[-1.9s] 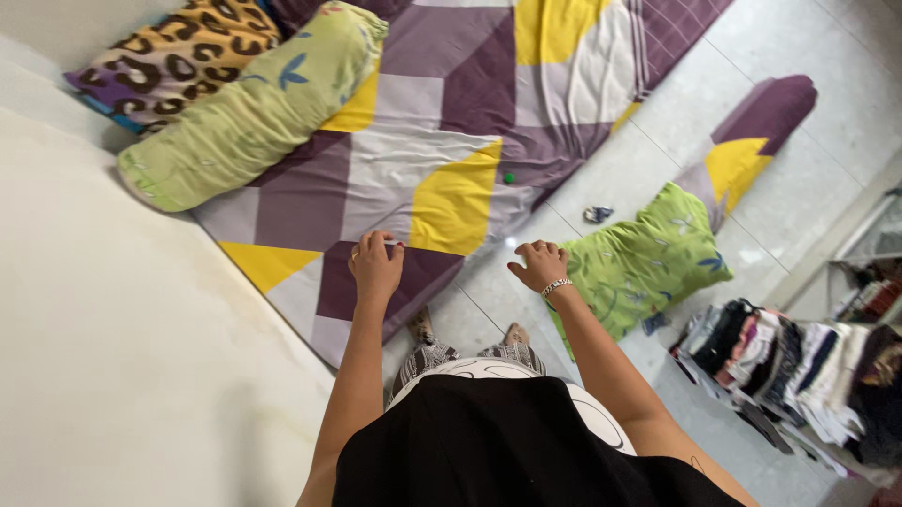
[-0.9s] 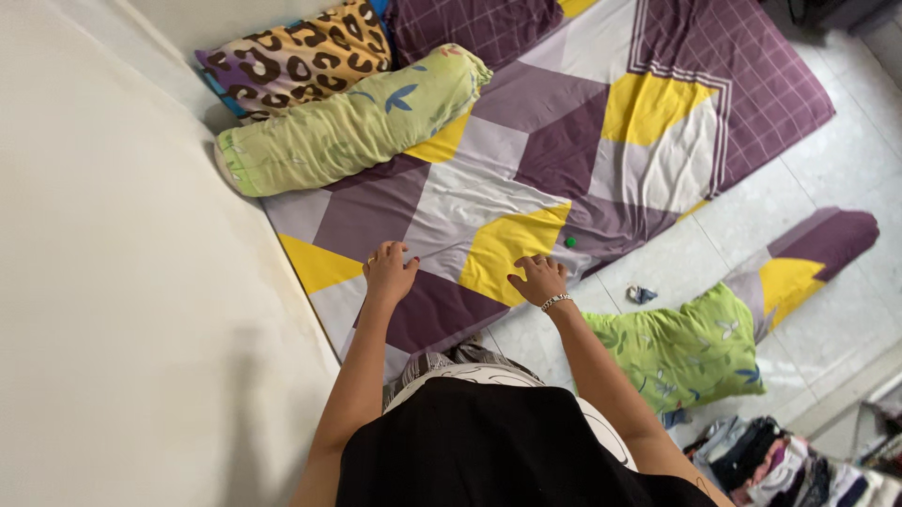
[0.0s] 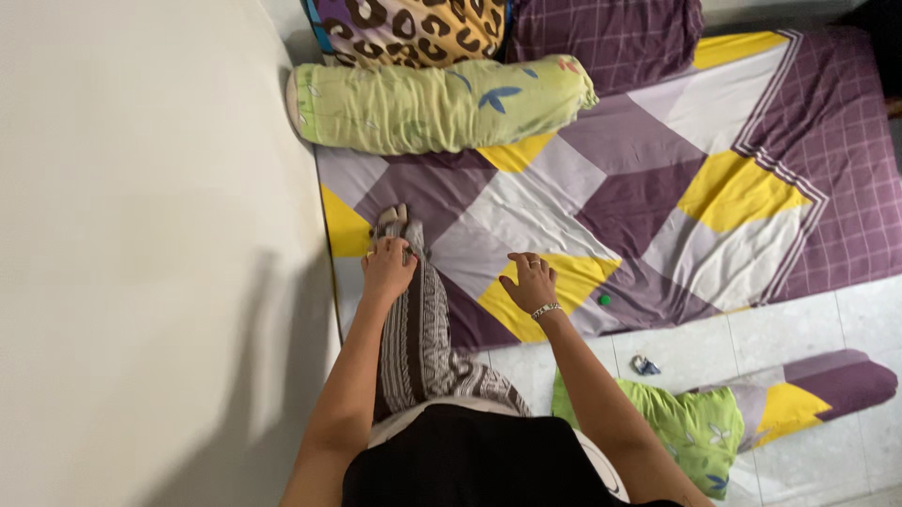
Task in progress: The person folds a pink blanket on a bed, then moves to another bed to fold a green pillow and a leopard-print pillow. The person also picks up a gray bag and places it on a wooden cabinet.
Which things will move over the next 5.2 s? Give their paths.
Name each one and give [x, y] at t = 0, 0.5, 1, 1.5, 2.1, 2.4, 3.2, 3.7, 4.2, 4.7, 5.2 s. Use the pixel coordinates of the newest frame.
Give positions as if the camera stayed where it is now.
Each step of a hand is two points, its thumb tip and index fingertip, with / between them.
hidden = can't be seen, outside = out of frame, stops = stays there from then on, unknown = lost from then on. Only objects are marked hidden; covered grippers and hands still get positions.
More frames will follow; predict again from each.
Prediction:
light green floral bolster: [437, 107] [437, 107] [430, 110] [442, 129] [497, 199] [532, 260] [637, 416] [639, 468] [627, 494] stops
left hand: [413, 259]/[403, 244] [398, 165]/[392, 154] [398, 119]/[392, 97] [409, 132]/[408, 118] [517, 192]/[537, 188] [563, 245]/[588, 249] [594, 323]/[602, 314] [586, 322]/[595, 306] [553, 301]/[560, 281] [492, 265]/[492, 244] [449, 214]/[445, 193]
right hand: [502, 278]/[511, 255] [473, 175]/[487, 149] [484, 169]/[495, 153] [497, 201]/[504, 196] [550, 249]/[593, 214] [596, 304]/[611, 287] [719, 506]/outside [653, 453]/[650, 449] [615, 399]/[628, 398] [576, 330]/[596, 320] [531, 229]/[556, 201]

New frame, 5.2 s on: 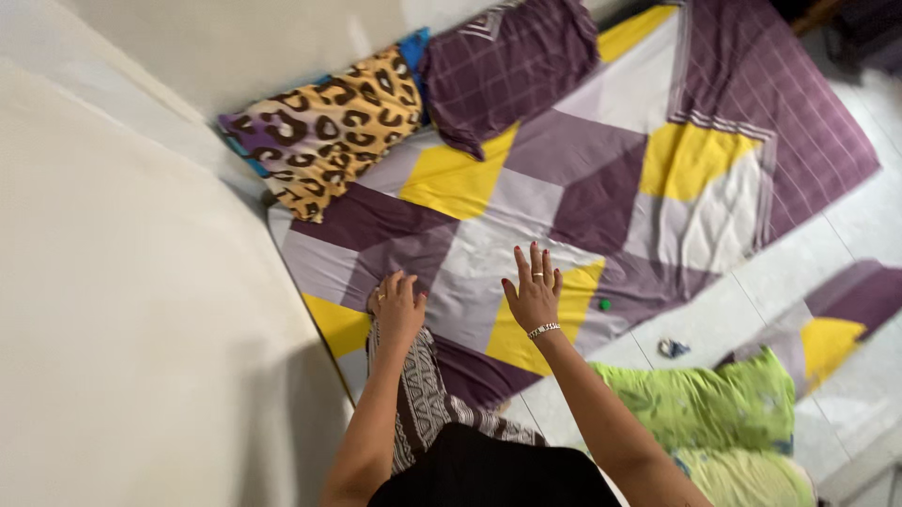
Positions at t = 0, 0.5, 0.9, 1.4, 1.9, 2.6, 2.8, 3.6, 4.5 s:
leopard-print pillow: [327, 130] [327, 130] [327, 130] [343, 132] [383, 135] [480, 281] [525, 327] [704, 463] [682, 418]
left hand: [423, 296]/[412, 278] [352, 224]/[342, 208] [282, 147]/[273, 128] [274, 157]/[267, 148] [382, 190]/[375, 189] [477, 267]/[479, 259] [546, 307]/[550, 300] [702, 422]/[706, 411] [608, 394]/[622, 360]
right hand: [504, 282]/[518, 249] [421, 201]/[422, 166] [404, 183]/[407, 151] [420, 206]/[426, 179] [462, 254]/[467, 239] [543, 315]/[534, 314] [573, 353]/[554, 357] outside [668, 458]/[698, 454]

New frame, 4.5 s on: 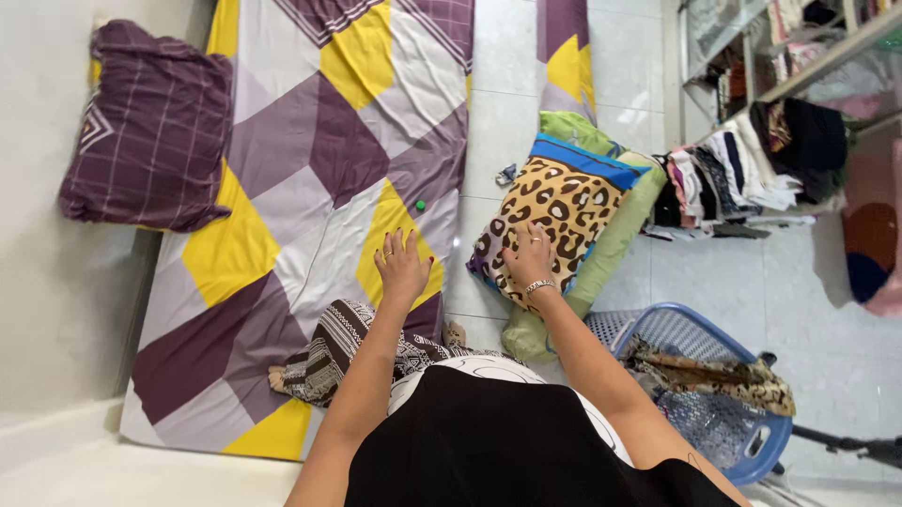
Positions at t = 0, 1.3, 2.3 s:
left hand: [430, 262]/[410, 233] [267, 256]/[235, 250] [124, 209]/[94, 220]
right hand: [506, 251]/[518, 228] [316, 213]/[302, 186] [197, 171]/[188, 151]

